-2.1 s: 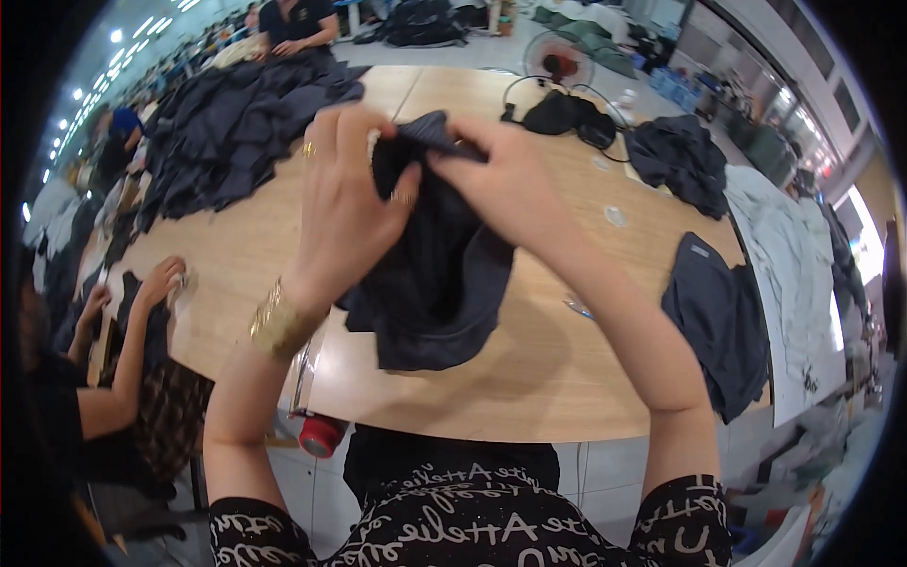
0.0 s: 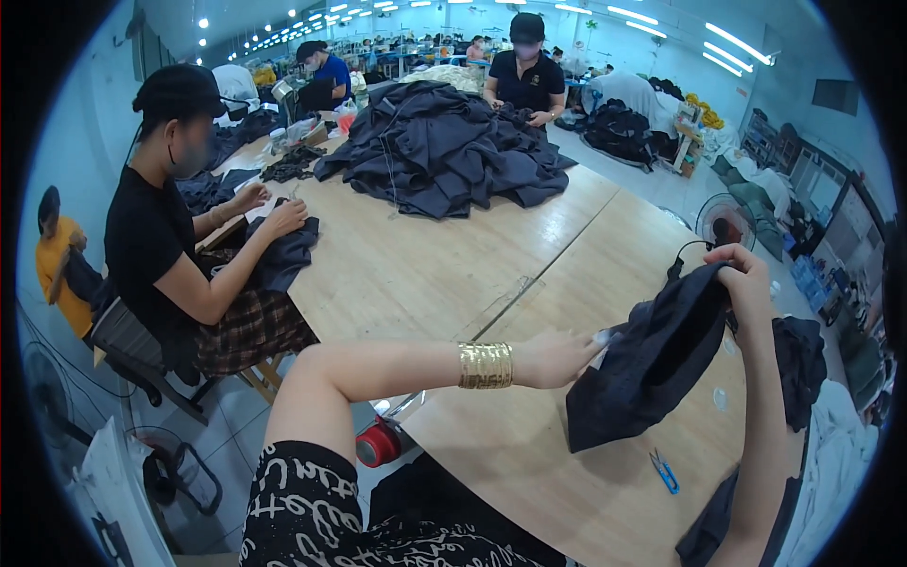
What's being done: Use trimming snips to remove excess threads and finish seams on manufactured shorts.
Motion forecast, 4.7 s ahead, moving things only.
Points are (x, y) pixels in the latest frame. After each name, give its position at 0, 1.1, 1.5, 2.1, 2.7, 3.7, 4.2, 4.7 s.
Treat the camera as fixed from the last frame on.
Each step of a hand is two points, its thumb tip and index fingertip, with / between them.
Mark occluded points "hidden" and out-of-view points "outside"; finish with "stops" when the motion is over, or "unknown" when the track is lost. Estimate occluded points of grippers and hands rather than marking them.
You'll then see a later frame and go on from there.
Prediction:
dark navy shorts: (649, 361) (591, 387) (596, 421) (579, 383) (601, 310) (543, 396) stops
left hand: (591, 377)/(616, 336) (627, 305)/(631, 318) (661, 407)/(667, 371) (560, 296)/(565, 323) (506, 271)/(503, 277) (468, 372)/(465, 379) (465, 371)/(463, 376) (460, 371)/(457, 374)
right hand: (713, 273)/(705, 259) (684, 312)/(689, 288) (608, 379)/(609, 365) (644, 374)/(634, 367) (701, 391)/(705, 387) (575, 397)/(581, 387) (583, 396)/(590, 394) (584, 399)/(591, 396)

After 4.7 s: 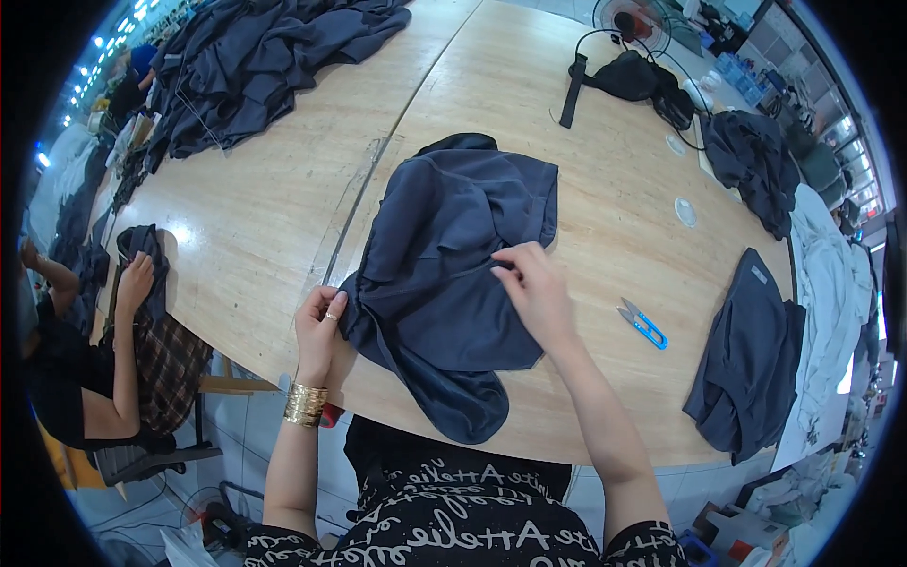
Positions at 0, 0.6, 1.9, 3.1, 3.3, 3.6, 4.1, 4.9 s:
dark navy shorts: (446, 276) (450, 278) (468, 257) (503, 213) (498, 206) (491, 194) (471, 283) (452, 316)
left hand: (340, 295)/(341, 299) (340, 296)/(341, 300) (453, 357)/(460, 336) (284, 128)/(323, 143) (284, 123)/(325, 145) (299, 116)/(325, 148) (380, 254)/(408, 276) (429, 274)/(422, 279)
right hand: (501, 268)/(509, 260) (582, 214)/(576, 221) (450, 325)/(457, 278) (718, 141)/(673, 130) (708, 133)/(669, 129) (693, 126)/(659, 127) (608, 193)/(589, 188) (632, 322)/(639, 311)

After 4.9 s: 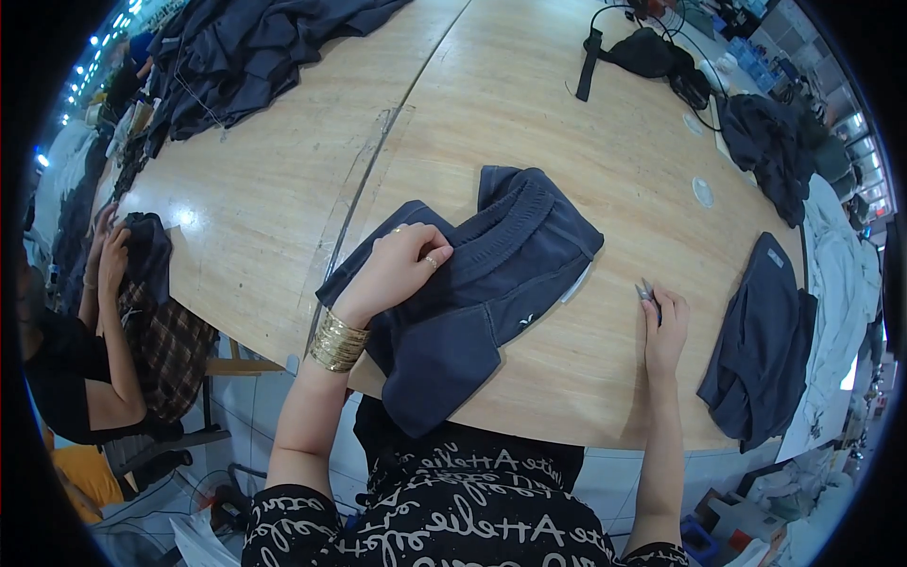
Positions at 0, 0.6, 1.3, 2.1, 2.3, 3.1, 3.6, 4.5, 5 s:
dark navy shorts: (468, 291) (472, 278) (470, 274) (474, 281) (476, 279) (471, 266) (468, 272) (443, 287) (472, 282)
blue thread snips: (649, 299) (527, 316) (531, 314) (538, 335) (537, 331) (542, 311) (521, 335) (587, 316) (544, 314)
left hand: (444, 246)/(436, 252) (465, 289)/(468, 286) (467, 298)/(472, 296) (461, 291)/(468, 293) (461, 291)/(468, 294) (465, 280)/(473, 286) (473, 274)/(478, 278) (466, 278)/(463, 255) (472, 297)/(458, 261)
right hand: (649, 301)/(657, 290) (505, 321)/(523, 310) (507, 321)/(526, 309) (515, 337)/(534, 327) (514, 337)/(533, 327) (514, 315)/(531, 310) (494, 315)/(508, 295) (556, 289)/(561, 286) (524, 326)/(546, 304)

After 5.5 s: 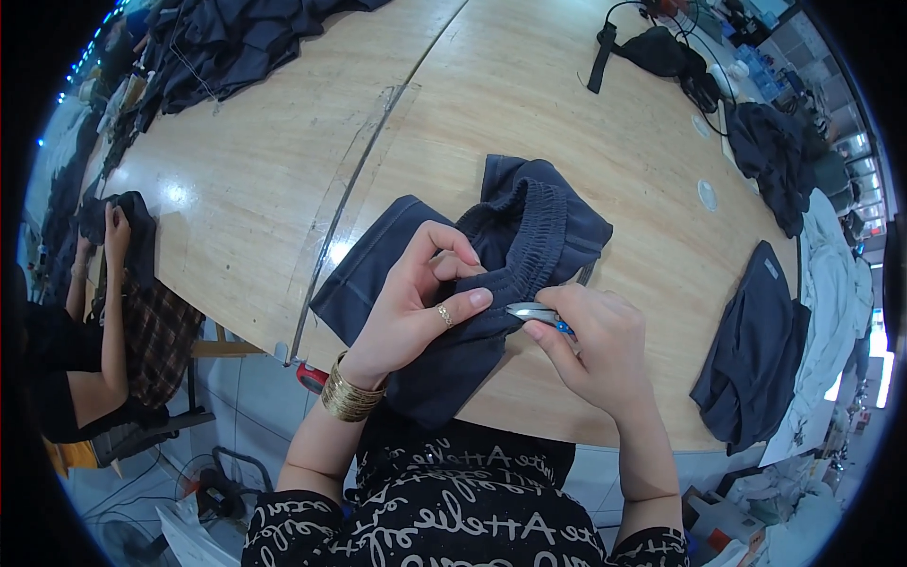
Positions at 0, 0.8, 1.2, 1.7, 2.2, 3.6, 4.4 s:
blue thread snips: (541, 316) (574, 336) (522, 340) (557, 333) (540, 332) (592, 322) (551, 335)
left hand: (483, 299)/(470, 257) (486, 297)/(465, 254) (496, 299)/(476, 258) (492, 296)/(474, 256) (496, 300)/(475, 255) (503, 302)/(473, 283) (500, 298)/(472, 273)
right hand: (526, 325)/(545, 306) (513, 340)/(537, 309) (506, 330)/(519, 315) (532, 341)/(556, 316) (517, 345)/(549, 328) (544, 316)/(565, 297) (528, 342)/(549, 324)

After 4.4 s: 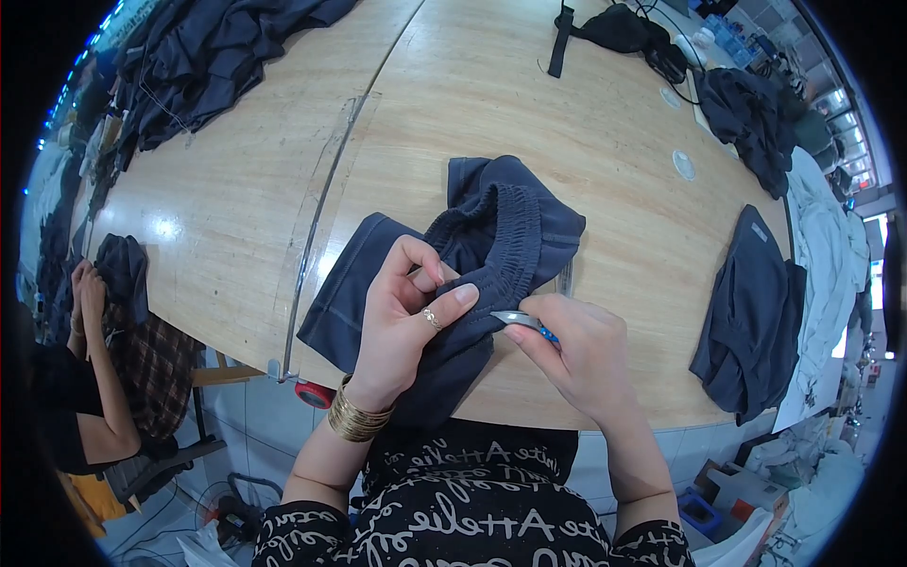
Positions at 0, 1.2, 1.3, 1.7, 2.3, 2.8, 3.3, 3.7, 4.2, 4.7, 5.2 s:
dark navy shorts: (461, 275) (462, 275) (462, 276) (461, 273) (462, 274) (458, 267) (456, 269) (456, 280) (459, 281) (445, 294) (451, 293)
blue thread snips: (527, 323) (538, 319) (538, 319) (525, 317) (531, 319) (532, 303) (521, 304) (526, 308) (554, 291) (627, 262) (620, 171)
left hand: (468, 292)/(437, 270) (474, 297)/(447, 274) (474, 297)/(448, 274) (470, 293)/(438, 275) (470, 293)/(435, 274) (470, 298)/(476, 279) (476, 298)/(481, 293) (491, 301)/(493, 301) (495, 304)/(493, 306) (358, 280)/(358, 268) (371, 268)/(367, 251)
right hand: (504, 333)/(524, 313) (512, 333)/(532, 309) (512, 333)/(532, 309) (504, 330)/(523, 305) (504, 325)/(524, 309) (514, 312)/(534, 295) (515, 318)/(537, 305) (532, 320)/(550, 306) (543, 310)/(560, 287) (592, 264)/(594, 257) (589, 176)/(602, 160)

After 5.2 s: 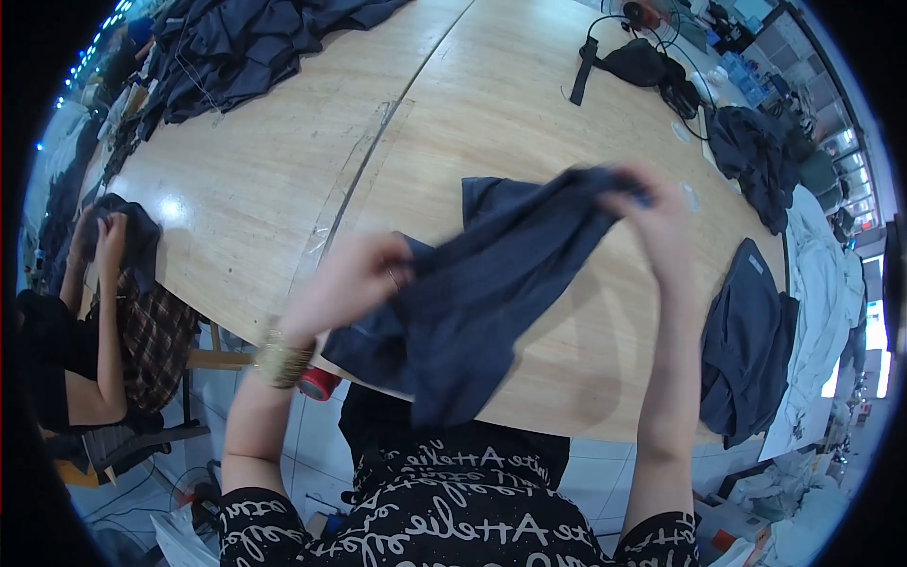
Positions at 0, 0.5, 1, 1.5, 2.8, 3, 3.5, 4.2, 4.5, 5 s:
dark navy shorts: (475, 291) (543, 256) (480, 206) (475, 217) (506, 260) (507, 251) (483, 256) (495, 262) (496, 262) (513, 267)
blue thread snips: (638, 196) (725, 185) (608, 316) (518, 335) (573, 328) (553, 328) (496, 378) (532, 206) (599, 226) (663, 344)
left hand: (401, 259)/(399, 243) (372, 126)/(364, 121) (357, 309)/(360, 288) (372, 257)/(373, 244) (381, 277)/(383, 263) (438, 299)/(448, 269) (370, 243)/(365, 229) (501, 208)/(503, 182) (486, 205)/(475, 194) (474, 205)/(464, 198)
right hand: (610, 197)/(623, 184) (703, 179)/(712, 169) (614, 314)/(598, 295) (508, 330)/(500, 299) (551, 318)/(551, 300) (529, 327)/(531, 296) (496, 360)/(489, 348) (525, 213)/(551, 188) (581, 222)/(601, 196) (647, 332)/(668, 312)

